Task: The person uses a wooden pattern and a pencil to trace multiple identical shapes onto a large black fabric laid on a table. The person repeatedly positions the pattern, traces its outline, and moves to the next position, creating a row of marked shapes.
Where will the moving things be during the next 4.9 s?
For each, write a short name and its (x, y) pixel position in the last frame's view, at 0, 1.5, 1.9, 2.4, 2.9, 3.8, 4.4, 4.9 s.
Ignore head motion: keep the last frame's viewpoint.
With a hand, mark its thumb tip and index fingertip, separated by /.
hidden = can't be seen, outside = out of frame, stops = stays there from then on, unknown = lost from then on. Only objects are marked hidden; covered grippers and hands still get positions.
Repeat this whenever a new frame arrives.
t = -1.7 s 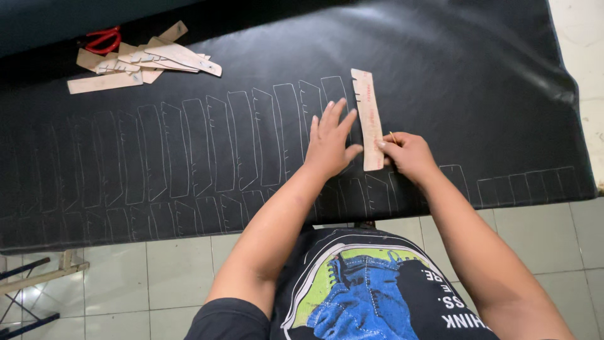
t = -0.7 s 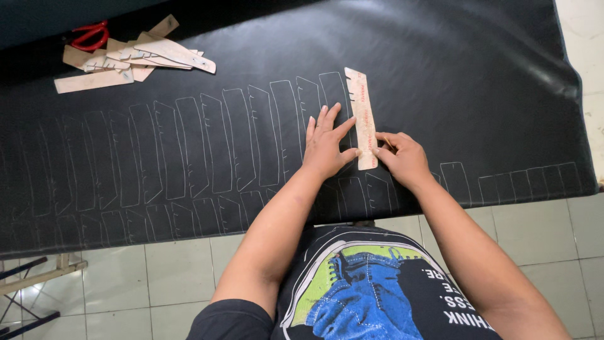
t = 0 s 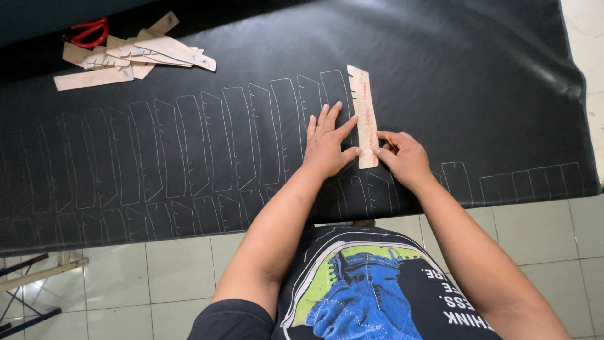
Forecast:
notched wooden pattern: (364, 117) (362, 107) (361, 120) (358, 107) stops
thin yellow pencil: (389, 142) (356, 129) (352, 103) (353, 89) (356, 74) (350, 56) (372, 77) (382, 163)
left hand: (359, 153)/(357, 117) (376, 164)/(373, 153) (372, 151)/(367, 136) (368, 156)/(369, 140) (369, 153)/(368, 115) (366, 143)/(368, 122) (362, 135)/(367, 114) (360, 139)/(364, 116)
right hand: (377, 150)/(378, 134) (353, 127)/(356, 126) (351, 107)/(353, 105) (354, 88)/(355, 87) (350, 76)/(351, 74) (349, 56)/(349, 55) (372, 77)/(372, 75) (382, 166)/(381, 163)

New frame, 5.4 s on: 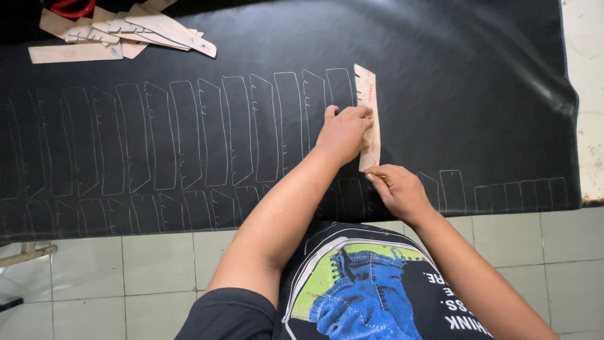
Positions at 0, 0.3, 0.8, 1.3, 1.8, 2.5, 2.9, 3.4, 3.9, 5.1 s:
notched wooden pattern: (372, 117) (373, 117) (368, 118) (416, 168) (401, 117) (394, 117) (394, 116) (394, 115) (394, 115) (388, 96)
thin yellow pencil: (372, 172) (372, 167) (399, 142) (411, 139) (423, 136) (411, 143) (412, 144) (412, 144) (411, 144) (383, 113)
left hand: (362, 144)/(371, 125) (361, 128)/(372, 125) (358, 143)/(362, 129) (388, 147)/(392, 143) (385, 151)/(383, 113) (383, 156)/(384, 118) (384, 155)/(384, 117) (384, 155)/(384, 117) (384, 155)/(386, 117) (406, 155)/(399, 144)
right hand: (371, 178)/(369, 173) (370, 170)/(369, 166) (393, 147)/(385, 150) (430, 163)/(411, 168) (409, 145)/(410, 140) (403, 163)/(403, 134) (404, 161)/(403, 133) (404, 161)/(403, 133) (403, 162)/(402, 133) (381, 114)/(384, 112)

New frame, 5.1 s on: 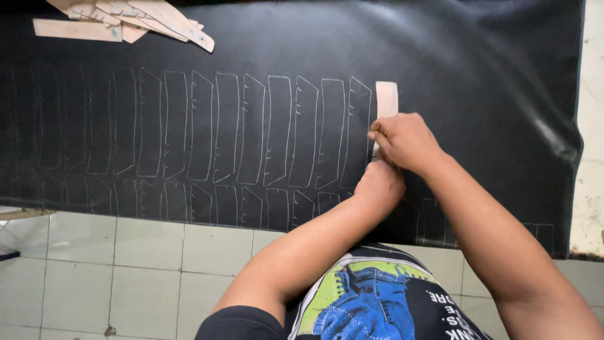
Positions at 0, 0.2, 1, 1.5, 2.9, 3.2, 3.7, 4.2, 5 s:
notched wooden pattern: (385, 113) (384, 127) (386, 122) (387, 127) (387, 137) (388, 137) (389, 136) (390, 131) (377, 112)
thin yellow pencil: (372, 132) (376, 96) (397, 72) (405, 102) (382, 185) (383, 181) (386, 164) (384, 147) (463, 207)
left hand: (394, 176)/(390, 163) (394, 166)/(388, 160) (389, 162)/(387, 157) (379, 162)/(386, 137) (375, 156)/(384, 139) (374, 149)/(384, 141) (379, 141)/(386, 141) (379, 140)/(384, 139) (360, 145)/(357, 138)
right hand: (370, 133)/(373, 132) (374, 99)/(378, 98) (393, 74)/(394, 72) (402, 104)/(402, 103) (379, 187)/(379, 183) (380, 183)/(379, 179) (383, 166)/(382, 163) (381, 149)/(381, 145) (455, 211)/(444, 204)

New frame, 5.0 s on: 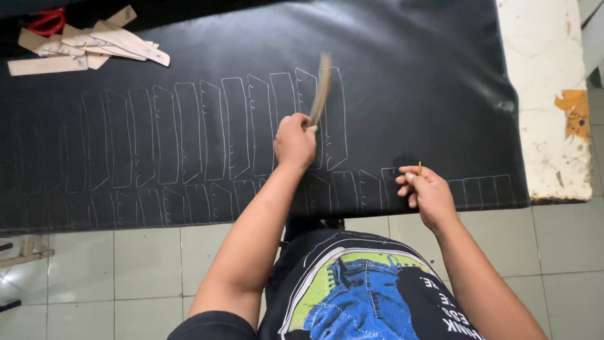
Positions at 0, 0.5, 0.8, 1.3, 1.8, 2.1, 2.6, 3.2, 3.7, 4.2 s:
notched wooden pattern: (321, 93) (363, 141) (360, 115) (358, 115) (357, 117) (357, 116) (357, 115) (357, 121) (359, 105) (357, 111)
thin yellow pencil: (419, 169) (393, 161) (381, 134) (380, 139) (380, 140) (382, 141) (382, 141) (358, 106) (348, 120) (348, 88)
left hand: (312, 126)/(308, 120) (343, 142)/(347, 119) (349, 149)/(345, 113) (350, 150)/(348, 115) (350, 151)/(349, 116) (351, 151)/(349, 116) (351, 149)/(349, 114) (377, 159)/(370, 146) (379, 160)/(375, 150) (378, 135)/(375, 136)
right hand: (412, 174)/(402, 170) (382, 171)/(378, 173) (370, 143)/(373, 138) (369, 152)/(370, 130) (369, 155)/(369, 132) (369, 155)/(369, 133) (370, 155)/(369, 132) (360, 110)/(360, 109) (347, 124)/(347, 122) (348, 88)/(347, 87)

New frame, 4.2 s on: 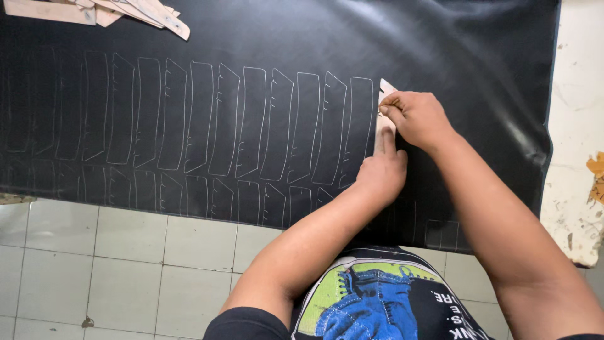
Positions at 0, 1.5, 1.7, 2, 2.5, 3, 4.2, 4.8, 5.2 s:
notched wooden pattern: (385, 130) (386, 127) (386, 127) (389, 130) (388, 136) (387, 138) (423, 181) (412, 140) (411, 141)
thin yellow pencil: (383, 108) (397, 76) (408, 85) (405, 113) (397, 195) (379, 195) hidden hidden hidden
left hand: (402, 162)/(397, 160) (393, 159)/(392, 148) (384, 163)/(388, 143) (382, 152)/(389, 140) (381, 171)/(388, 134) (377, 169)/(386, 135) (402, 158)/(407, 155) (396, 171)/(404, 131) (394, 172)/(402, 132)
right hand: (383, 108)/(382, 106) (395, 79)/(395, 76) (405, 85)/(405, 83) (404, 116)/(404, 113) (393, 199)/(392, 194) (374, 200)/(375, 194) (434, 183)/(419, 187) (416, 167)/(421, 157) (414, 176)/(418, 158)

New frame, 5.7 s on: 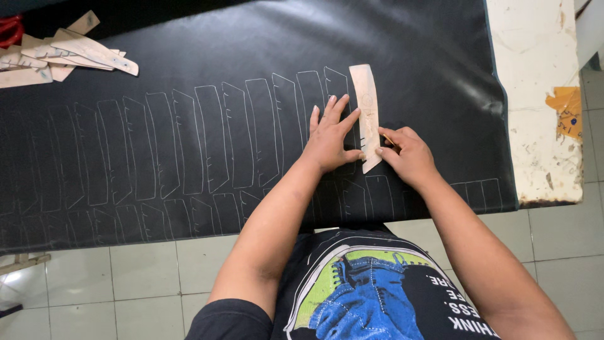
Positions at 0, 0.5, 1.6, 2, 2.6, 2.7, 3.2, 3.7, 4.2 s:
notched wooden pattern: (368, 117) (368, 117) (368, 105) (369, 103) (368, 108) (368, 108) (367, 106) (370, 112) (371, 118)
thin yellow pencil: hidden hidden (362, 123) (360, 128) (354, 57) (355, 57) (377, 59) (393, 159) (382, 169)
left hand: (361, 159)/(358, 110) (361, 158)/(359, 110) (383, 166)/(379, 158) (382, 166)/(377, 157) (381, 135)/(379, 135) (381, 134)/(379, 133) (372, 151)/(375, 122) (367, 154)/(371, 120) (367, 157)/(369, 110)
right hand: (379, 151)/(379, 131) (378, 151)/(378, 130) (358, 125)/(360, 125) (355, 123)/(359, 120) (353, 58)/(353, 56) (354, 56)/(354, 54) (375, 60)/(376, 58) (391, 161)/(391, 156) (380, 175)/(380, 170)

